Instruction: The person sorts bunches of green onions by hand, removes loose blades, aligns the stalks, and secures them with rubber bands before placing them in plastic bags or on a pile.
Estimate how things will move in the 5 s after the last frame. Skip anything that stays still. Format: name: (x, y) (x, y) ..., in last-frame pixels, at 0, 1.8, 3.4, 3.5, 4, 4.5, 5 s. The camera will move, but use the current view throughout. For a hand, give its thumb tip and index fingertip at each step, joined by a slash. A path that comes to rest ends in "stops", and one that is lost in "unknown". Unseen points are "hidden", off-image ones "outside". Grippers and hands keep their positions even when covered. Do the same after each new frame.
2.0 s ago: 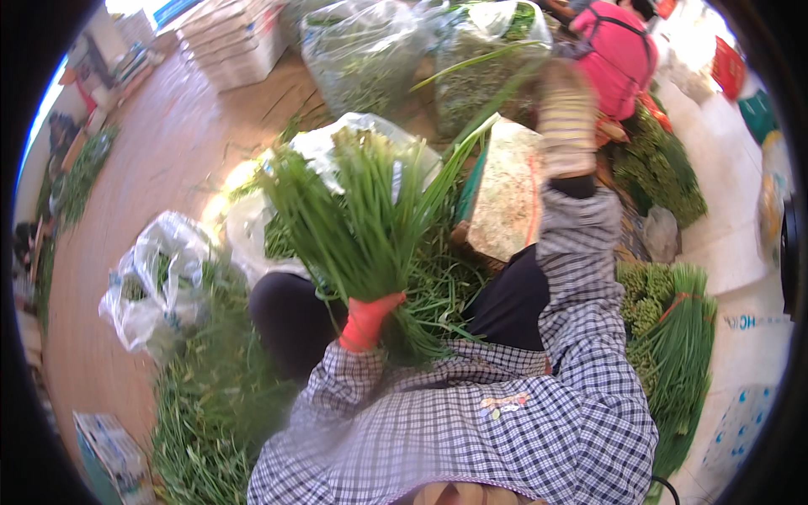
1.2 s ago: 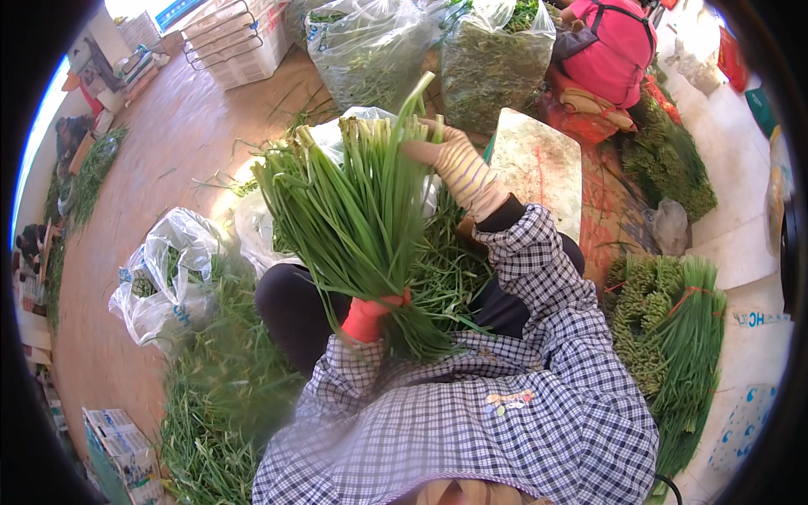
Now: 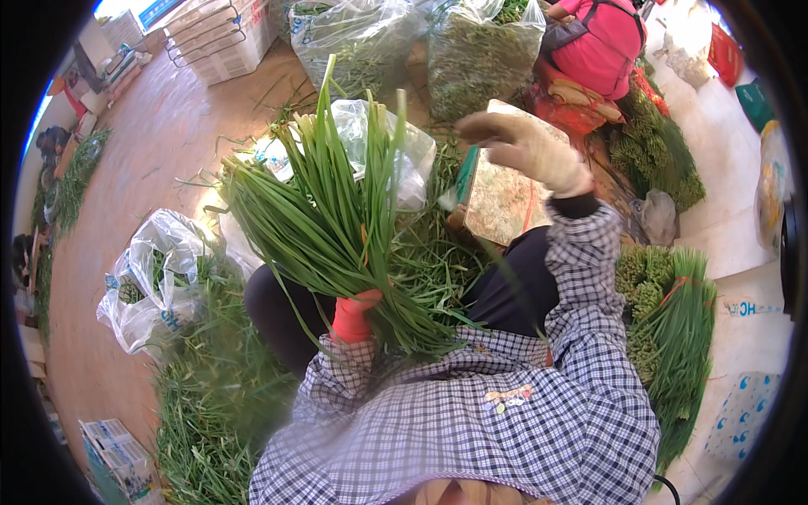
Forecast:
large bunch of green onions: (331, 227) (345, 228) (318, 228) (325, 230) (331, 242) (349, 232) (337, 231)
small handful of green onions: hidden (470, 144) (641, 162) (590, 190) (564, 168) (543, 154) (543, 154)
left hand: (374, 292)/(380, 275) (397, 296)/(396, 267) (370, 271)/(385, 278) (373, 274)/(376, 281) (366, 284)/(388, 284) (391, 312)/(394, 272) (381, 305)/(386, 287)
right hand: (483, 151)/(464, 130) (502, 44)/(496, 52) (573, 158)/(577, 165) (536, 183)/(538, 190) (497, 167)/(499, 159) (421, 157)/(414, 148) (432, 161)/(415, 149)

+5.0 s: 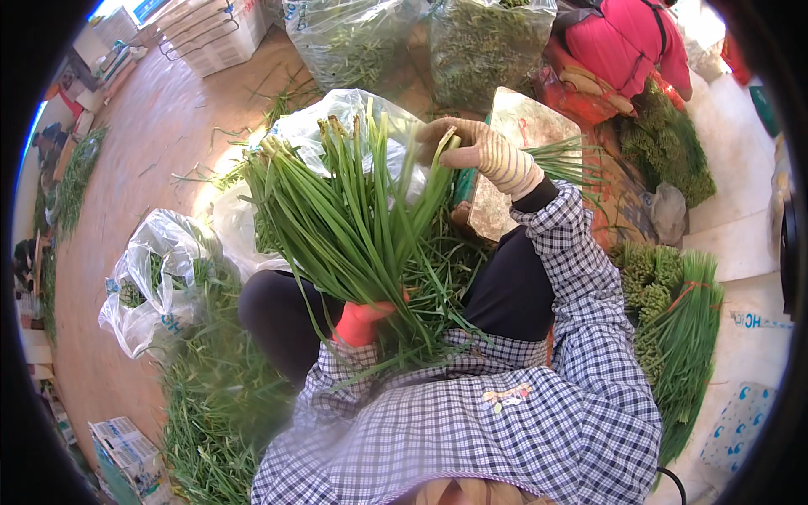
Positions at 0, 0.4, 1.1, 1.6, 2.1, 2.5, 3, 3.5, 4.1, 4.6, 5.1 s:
large bunch of green onions: (343, 230) (349, 226) (346, 225) (346, 226) (333, 226) (334, 224) (323, 230) (344, 226) (356, 224) (364, 223) (338, 222)
left hand: (391, 304)/(395, 285) (394, 303)/(396, 277) (402, 293)/(399, 272) (403, 295)/(400, 278) (388, 287)/(390, 272) (387, 289)/(389, 260) (397, 293)/(388, 256) (409, 295)/(403, 260) (401, 291)/(404, 263) (411, 299)/(411, 264) (408, 289)/(402, 249)
right hand: (444, 159)/(426, 147) (423, 147)/(421, 145) (428, 152)/(420, 130) (416, 144)/(413, 136) (509, 42)/(504, 42) (427, 146)/(408, 116) (497, 65)/(485, 61) (387, 124)/(373, 138) (402, 128)/(375, 128) (391, 157)/(378, 146) (500, 62)/(494, 70)

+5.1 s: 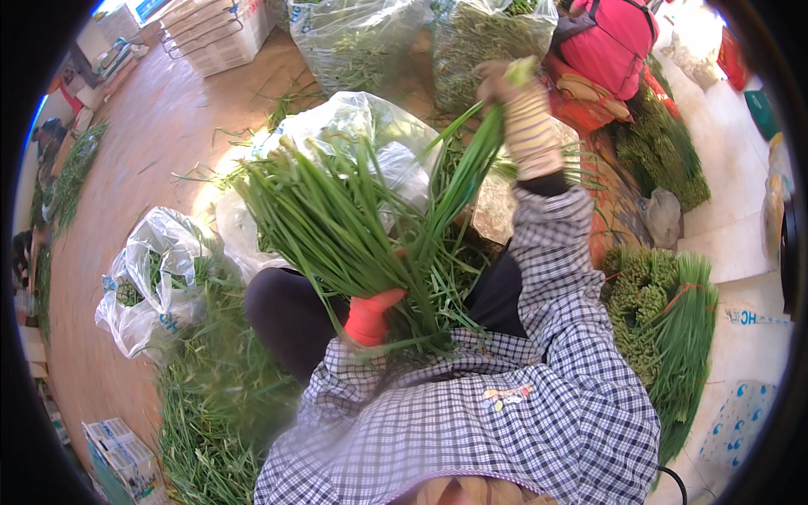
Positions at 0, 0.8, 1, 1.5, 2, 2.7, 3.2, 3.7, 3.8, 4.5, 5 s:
small handful of green onions: (470, 170) (547, 158) (543, 165) stops
left hand: (401, 293)/(394, 254) (397, 313)/(393, 280) (404, 309)/(401, 277) (398, 310)/(394, 282) (372, 280)/(392, 274) (394, 287)/(407, 274) (400, 304)/(388, 259) (391, 302)/(379, 260) (394, 304)/(382, 265) (403, 303)/(400, 257) (400, 300)/(392, 255)
right hand: (485, 68)/(480, 76) (486, 170)/(487, 143) (452, 135)/(445, 117) (513, 51)/(497, 48) (381, 145)/(378, 124) (414, 81)/(392, 87) (407, 128)/(402, 127) (387, 238)/(363, 200) (396, 254)/(383, 243) (379, 134)/(373, 133) (448, 72)/(445, 72)

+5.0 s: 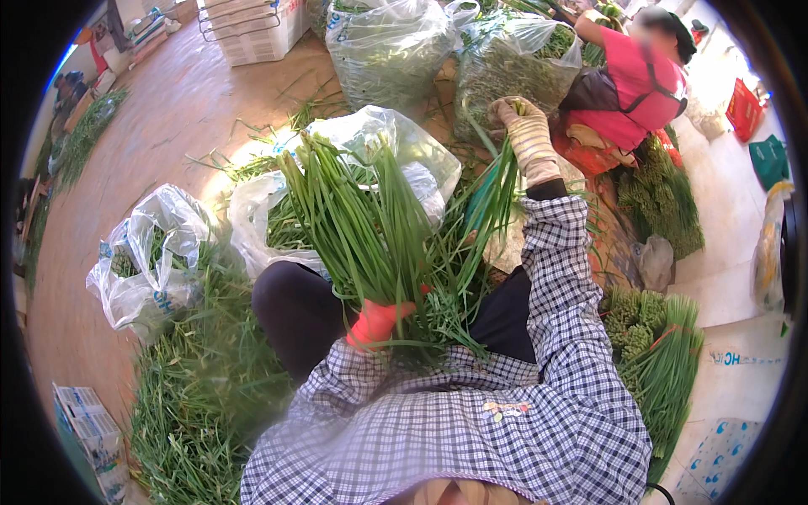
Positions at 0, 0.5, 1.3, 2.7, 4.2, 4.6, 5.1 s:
large bunch of green onions: (366, 230) (368, 230) (372, 241) (334, 237) (397, 225) (390, 225) (374, 223)
handful of green onions: (495, 196) (491, 194) (476, 225) (502, 191) (557, 204) stops
left hand: (413, 310)/(411, 267) (419, 303)/(413, 265) (425, 316)/(420, 274) (391, 291)/(374, 258) (423, 307)/(424, 285) (420, 301)/(420, 279) (416, 301)/(411, 269)
right hand: (492, 104)/(488, 104) (493, 102)/(489, 88) (467, 144)/(429, 156) (583, 95)/(566, 100) (504, 157)/(484, 129) (467, 156)/(457, 142) (537, 238)/(521, 208)

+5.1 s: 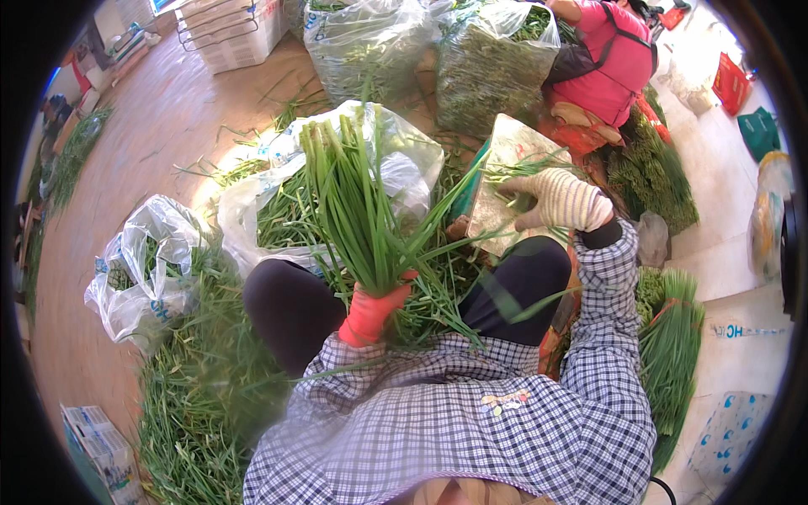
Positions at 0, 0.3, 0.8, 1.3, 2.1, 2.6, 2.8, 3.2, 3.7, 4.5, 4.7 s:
large bunch of green onions: (360, 215) (364, 210) (341, 219) (306, 222) (391, 222) (395, 238) (413, 245) (454, 234) (556, 103) (393, 203) (391, 200)
left hand: (407, 290)/(400, 258) (408, 287)/(406, 264) (404, 291)/(389, 242) (375, 278)/(359, 244) (426, 312)/(425, 265) (383, 272)/(390, 257) (403, 271)/(416, 257) (408, 259)/(414, 238) (434, 280)/(430, 249) (394, 232)/(421, 224) (393, 231)/(426, 226)
right hand: (525, 219)/(507, 190) (474, 148)/(479, 110) (522, 126)/(515, 75) (471, 180)/(442, 178) (394, 156)/(382, 141) (402, 159)/(388, 144) (412, 172)/(390, 144) (463, 149)/(453, 130) (594, 64)/(598, 42) (417, 237)/(433, 220) (411, 243)/(429, 226)

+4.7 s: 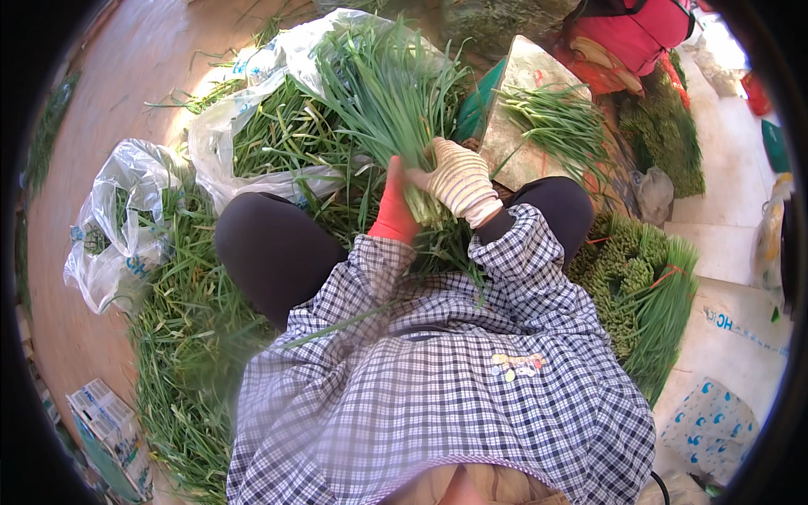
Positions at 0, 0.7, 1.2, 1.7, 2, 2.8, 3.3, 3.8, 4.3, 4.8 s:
large bunch of green onions: (394, 120) (388, 120) (370, 109) (382, 112) (349, 114) (346, 123) (366, 115) (369, 118) (363, 113) (368, 123)
left hand: (395, 157)/(435, 153) (412, 158)/(427, 148) (383, 144)/(400, 122) (405, 149)/(415, 132) (374, 140)/(376, 117) (380, 137)/(384, 125) (376, 134)/(410, 136) (365, 135)/(411, 131) (381, 143)/(402, 127) (370, 152)/(400, 125)
right hand: (417, 172)/(439, 153) (461, 189)/(458, 185) (443, 219)/(435, 188) (432, 154)/(432, 147) (457, 244)/(437, 217) (474, 257)/(468, 239) (423, 183)/(431, 178) (572, 258)/(564, 252) (433, 163)/(420, 148) (481, 199)/(480, 198)

